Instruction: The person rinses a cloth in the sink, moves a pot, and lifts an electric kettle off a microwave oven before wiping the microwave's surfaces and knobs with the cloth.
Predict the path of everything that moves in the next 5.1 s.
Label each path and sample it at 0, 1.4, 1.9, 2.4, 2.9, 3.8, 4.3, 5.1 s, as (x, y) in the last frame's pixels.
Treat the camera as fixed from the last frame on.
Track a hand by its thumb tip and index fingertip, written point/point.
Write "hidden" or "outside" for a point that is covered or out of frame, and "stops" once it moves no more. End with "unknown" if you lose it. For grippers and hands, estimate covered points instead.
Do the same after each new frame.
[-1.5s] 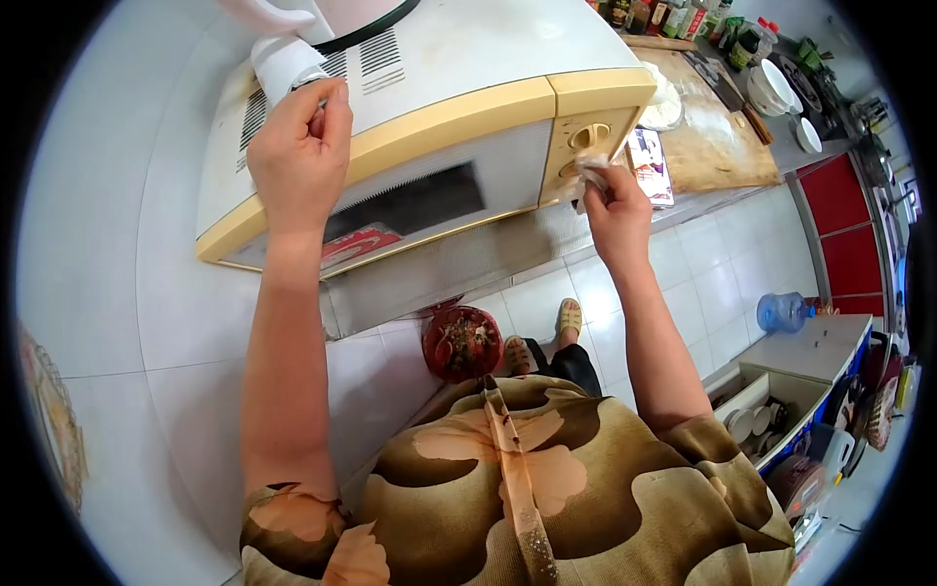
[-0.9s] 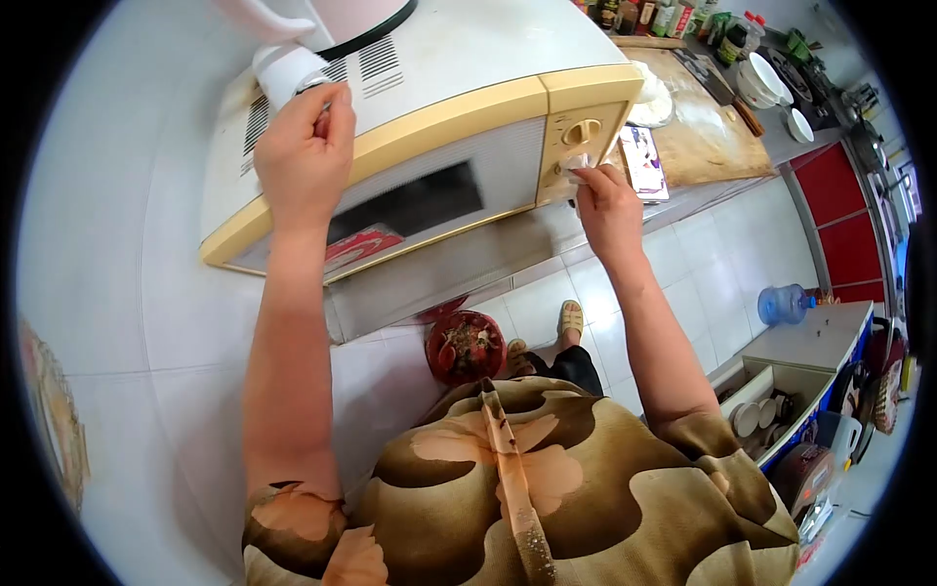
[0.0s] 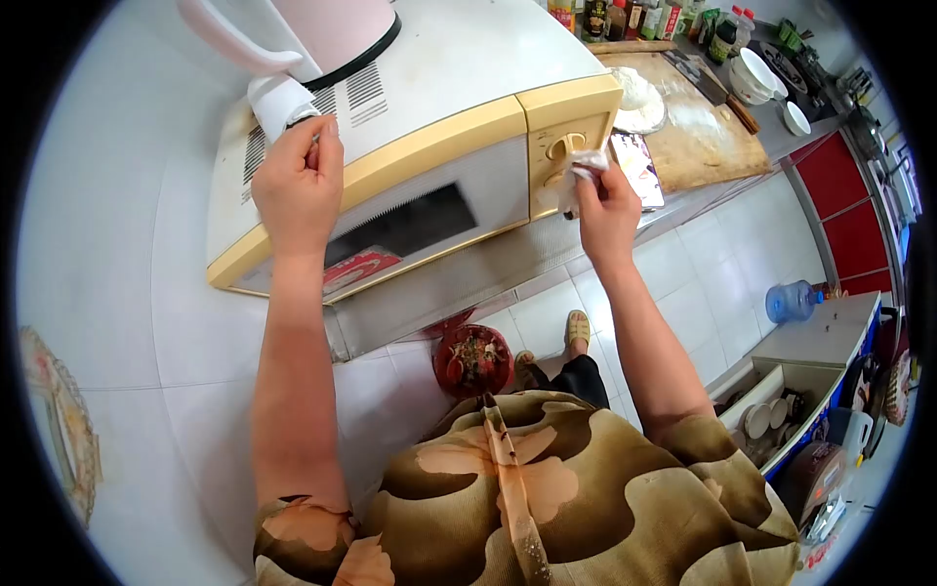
crumpled white wiping cloth: (581, 170) outside outside outside outside (414, 19) (422, 51) outside
left hand: (330, 125)/(327, 124) (319, 131)/(318, 119) (312, 135)/(307, 116) (304, 136)/(300, 115) (303, 140)/(298, 117) (299, 138)/(296, 115) stops
right hand: (581, 174)/(577, 165) outside outside outside outside (426, 21)/(423, 22) (425, 51)/(408, 48) outside

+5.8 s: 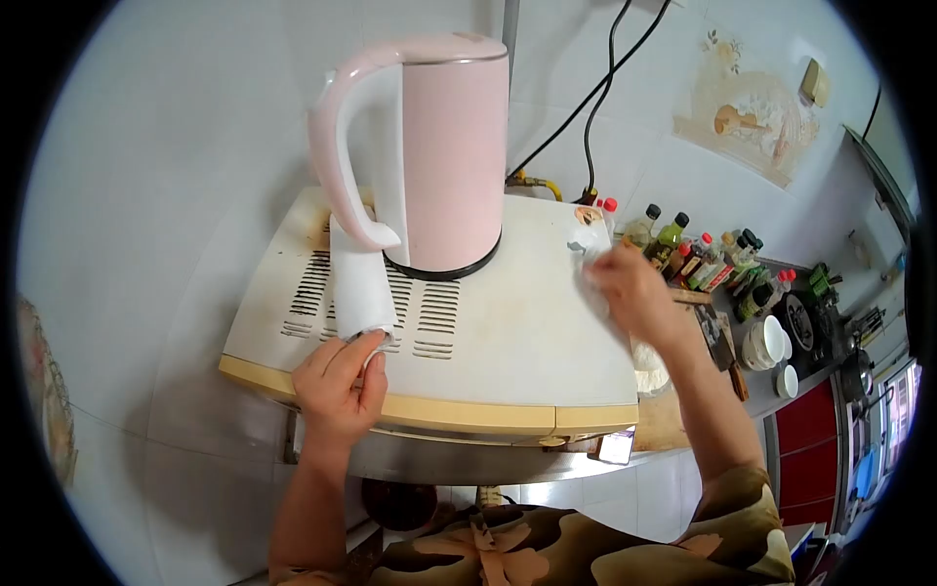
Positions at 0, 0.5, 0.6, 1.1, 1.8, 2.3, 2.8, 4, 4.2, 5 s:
crumpled white wiping cloth: (590, 256) (562, 298) (564, 267) (588, 309) (582, 276) (570, 214) (551, 199) (545, 300) (468, 326) (462, 341)
white paper roll: (362, 286) (349, 286) (351, 284) (353, 292) (358, 289) (360, 287) (364, 285) (331, 309) (330, 313) (317, 321)
right hand: (599, 285)/(586, 276) (578, 317)/(561, 306) (575, 287)/(561, 275) (603, 324)/(590, 310) (587, 284)/(578, 276) (577, 223)/(571, 221) (555, 205)/(550, 204) (560, 326)/(546, 313) (494, 364)/(481, 343) (464, 391)/(468, 356)

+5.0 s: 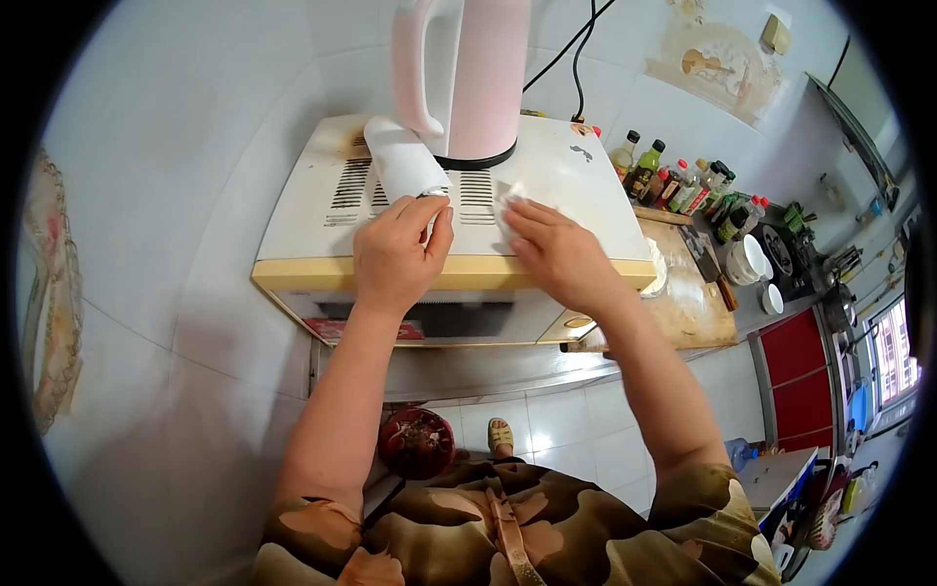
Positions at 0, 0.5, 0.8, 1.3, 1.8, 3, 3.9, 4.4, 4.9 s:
crumpled white wiping cloth: (509, 201) (579, 181) (539, 176) (581, 192) (547, 203) (612, 217) (563, 130) (573, 159) (598, 187)
white paper roll: (406, 160) (402, 160) (403, 160) (389, 159) (386, 157) (395, 158) stops
left hand: (448, 213)/(445, 206) (446, 213)/(441, 211) (456, 218)/(449, 212) (443, 202)/(428, 185) (428, 199)/(403, 169) (438, 201)/(434, 186) (441, 205)/(441, 191) (444, 206)/(441, 195) (445, 205)/(441, 203)
right hand: (517, 242)/(514, 217) (577, 202)/(579, 186) (537, 209)/(542, 186) (580, 222)/(585, 196) (533, 263)/(545, 216) (591, 275)/(608, 228) (558, 148)/(558, 130) (583, 195)/(573, 170) (596, 223)/(598, 192)

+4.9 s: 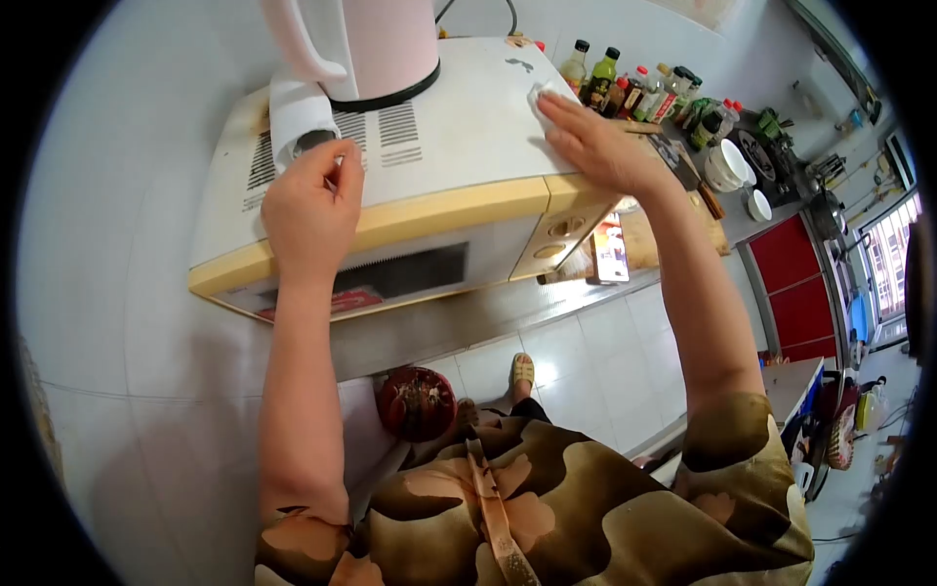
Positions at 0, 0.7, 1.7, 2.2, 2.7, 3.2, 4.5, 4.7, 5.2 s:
crumpled white wiping cloth: (542, 95) (554, 166) (500, 126) (620, 201) (568, 247) (570, 262) (552, 236) (546, 241) (549, 247)
right hand: (546, 136)/(543, 101) (590, 206)/(571, 160) (501, 143)/(506, 91) (627, 198)/(623, 182) (571, 243)/(576, 232) (576, 251)/(578, 244) (566, 240)/(557, 236) stops

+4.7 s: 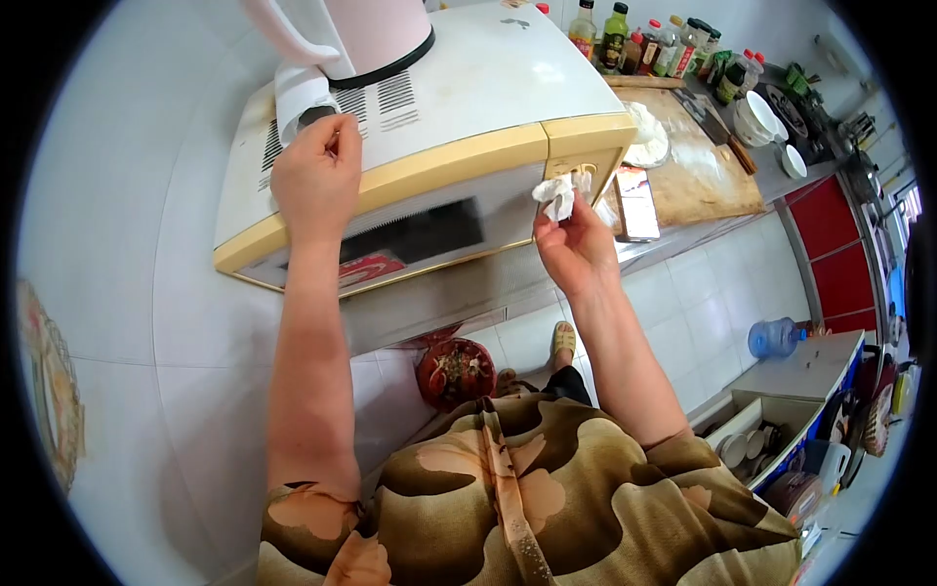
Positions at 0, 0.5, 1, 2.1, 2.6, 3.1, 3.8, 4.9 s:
crumpled white wiping cloth: (559, 193) (561, 199) (579, 178) (564, 194) (559, 185) (563, 182) stops
right hand: (577, 192)/(565, 185) (580, 193)/(569, 186) (584, 192)/(588, 180) (582, 199)/(578, 188) (571, 185)/(585, 176) stops

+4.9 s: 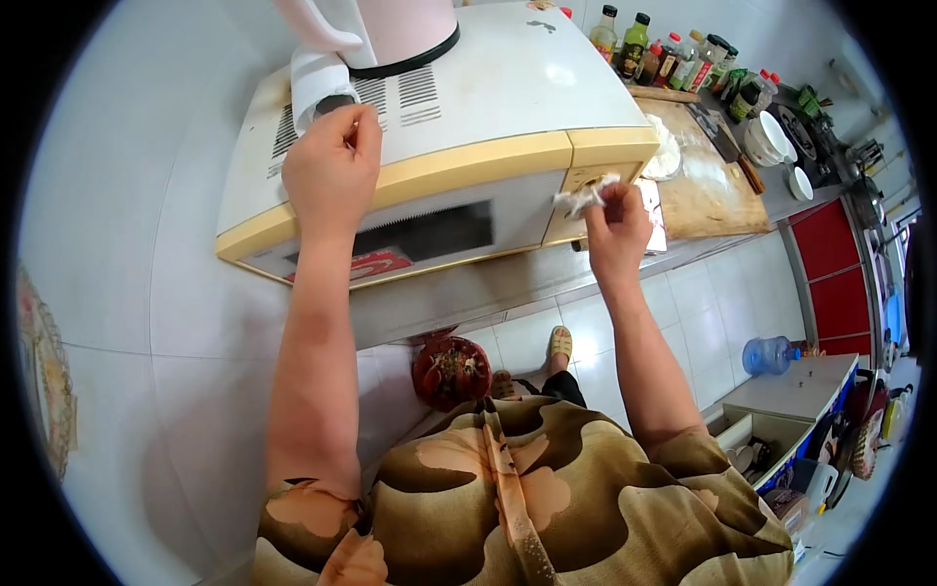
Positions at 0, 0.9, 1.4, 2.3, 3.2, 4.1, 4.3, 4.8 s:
crumpled white wiping cloth: (586, 195) (587, 214) (586, 217) (591, 243) (602, 218) (580, 217) (599, 216) (600, 202)
right hand: (589, 197)/(601, 191) (592, 218)/(598, 212) (589, 220)/(592, 215) (598, 233)/(593, 231) (601, 219)/(606, 217) (582, 228)/(584, 223) (598, 218)/(602, 214) (596, 207)/(600, 207)

